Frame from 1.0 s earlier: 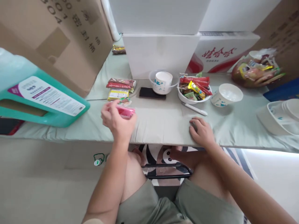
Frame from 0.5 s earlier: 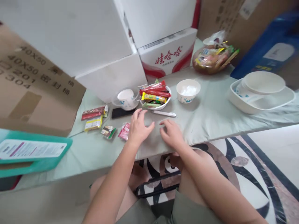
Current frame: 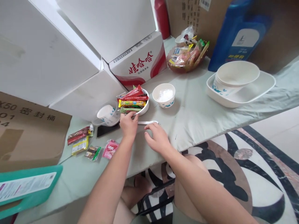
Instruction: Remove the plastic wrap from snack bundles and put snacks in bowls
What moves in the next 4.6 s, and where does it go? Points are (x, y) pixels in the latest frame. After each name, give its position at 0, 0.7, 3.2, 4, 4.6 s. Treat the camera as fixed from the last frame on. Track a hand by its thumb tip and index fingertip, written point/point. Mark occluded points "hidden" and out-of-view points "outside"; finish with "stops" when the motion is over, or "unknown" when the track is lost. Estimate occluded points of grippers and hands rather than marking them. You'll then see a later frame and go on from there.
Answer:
white bowl of snack sticks: (134, 103) (141, 85) (168, 75) (165, 80) (179, 85)
paper cup with crumpled plastic: (164, 95) (168, 89) (192, 78) (194, 73) (205, 63)
brown bowl of assorted snacks: (186, 55) (186, 55) (189, 35) (194, 27) (194, 27)
left hand: (137, 115)/(136, 113) (139, 95)/(137, 98) (189, 43)/(188, 47) (157, 94)/(165, 84) (163, 101)/(177, 92)
right hand: (147, 132)/(144, 130) (163, 102)/(165, 94) (179, 96)/(178, 96) (187, 90)/(190, 85) (186, 91)/(187, 84)

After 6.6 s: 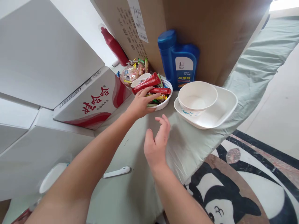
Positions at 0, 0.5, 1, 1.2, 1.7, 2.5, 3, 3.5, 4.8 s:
white bowl of snack sticks: (156, 92) (149, 84) (141, 76) (144, 81) stops
white paper cup with teal print: hidden hidden hidden hidden hidden (12, 200) (12, 200) outside outside
left hand: (154, 108)/(159, 95) (149, 94)/(152, 82) (147, 82)/(144, 67) (139, 86)/(134, 70) (88, 217)/outside outside outside outside outside
right hand: (151, 131)/(155, 120) (141, 136)/(143, 125) (135, 137)/(136, 126) (135, 137)/(136, 128) (111, 171)/(114, 176) outside outside (10, 223)/(16, 217) outside

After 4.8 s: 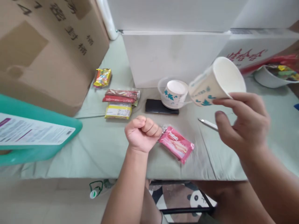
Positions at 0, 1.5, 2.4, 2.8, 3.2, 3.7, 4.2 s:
white paper cup with teal print: (219, 84) outside outside hidden hidden hidden hidden
white paper cup with teal print: (176, 92) (176, 92) (176, 92) (176, 92) (173, 88) (179, 102) (197, 100)
clear plastic bowl: (175, 96) (175, 96) (175, 96) (175, 96) (174, 95) (181, 107) (198, 103)
left hand: (145, 123)/(137, 129) (237, 152)/(197, 144) (276, 168)/(233, 159) (193, 140)/(167, 139) (163, 137)/(149, 137) (153, 139)/(143, 139) (162, 133)/(149, 134)
right hand: (216, 112)/(210, 105) outside outside (234, 118)/(228, 113) (167, 96)/(171, 84) (176, 110)/(178, 98) (191, 107)/(195, 98)

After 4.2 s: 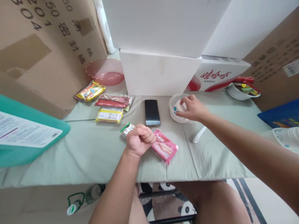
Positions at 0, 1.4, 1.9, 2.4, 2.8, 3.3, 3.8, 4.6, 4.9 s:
pink wafer snack bundle: (164, 146) (164, 146) (173, 144) (172, 142) (174, 142) (181, 149) (174, 143) (186, 157) (185, 157)
white paper cup with teal print: (181, 108) (215, 116) stops
white utility knife: (199, 134) (200, 132) (201, 135) (202, 134) (202, 134) (203, 136) (206, 139) (208, 158) (257, 172)
clear plastic wrap: (164, 146) (164, 146) (173, 144) (172, 142) (174, 142) (181, 149) (176, 144) (186, 157) (187, 158)
left hand: (147, 133)/(136, 136) (169, 134)/(163, 141) (180, 153)/(176, 141) (178, 146)/(174, 134) (177, 145)/(174, 133) (184, 157)/(183, 141) (169, 140)/(174, 139) (192, 162)/(176, 139) (193, 169)/(177, 146)
right hand: (176, 114)/(179, 106) (191, 140)/(187, 133) (194, 142)/(189, 135) (195, 142)/(190, 136) (195, 142)/(190, 136) (195, 142)/(191, 138) (201, 146)/(196, 143) (195, 161)/(194, 161) (256, 177)/(243, 170)

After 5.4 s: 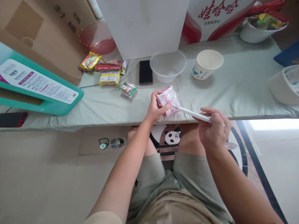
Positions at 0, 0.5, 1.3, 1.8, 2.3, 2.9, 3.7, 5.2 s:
white utility knife: (194, 114) (188, 103) (199, 110) (183, 120) (202, 91) (204, 93) stops
clear plastic wrap: (169, 101) (170, 102) (171, 101) (169, 100) (164, 97) (166, 101) (165, 101) (169, 111)
left hand: (170, 106)/(161, 94) (171, 107)/(164, 95) (172, 107)/(162, 95) (171, 105)/(161, 94) (161, 98)/(156, 93) (158, 103)/(156, 100) (141, 96)/(142, 98) (150, 101)/(148, 102)
right hand: (210, 111)/(202, 112) (194, 112)/(192, 105) (200, 118)/(195, 123) (187, 125)/(184, 133) (204, 95)/(207, 87) (180, 105)/(175, 102) (196, 100)/(193, 99) (175, 110)/(170, 105)

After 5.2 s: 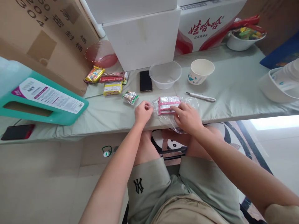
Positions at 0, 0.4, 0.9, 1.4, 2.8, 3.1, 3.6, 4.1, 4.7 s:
pink wafer snack bundle: (169, 105) (166, 106) (176, 102) (174, 55) (166, 77) stops
clear plastic wrap: (170, 114) (168, 116) (163, 114) (167, 110) (167, 113) (167, 118) (171, 113) (169, 108) (169, 109)
left hand: (151, 107)/(150, 107) (155, 116)/(153, 116) (140, 110)/(141, 108) (140, 108)/(140, 109) (147, 130)/(152, 127) (144, 126)/(147, 125) (149, 127)/(151, 126) (147, 106)/(145, 108) (144, 111)/(142, 103)
right hand: (175, 114)/(170, 109) (170, 116)/(165, 104) (172, 108)/(172, 103) (173, 68)/(180, 57) (189, 123)/(186, 114) (186, 127)/(182, 120) (195, 114)/(190, 118) (195, 101)/(195, 112) (196, 103)/(199, 94)

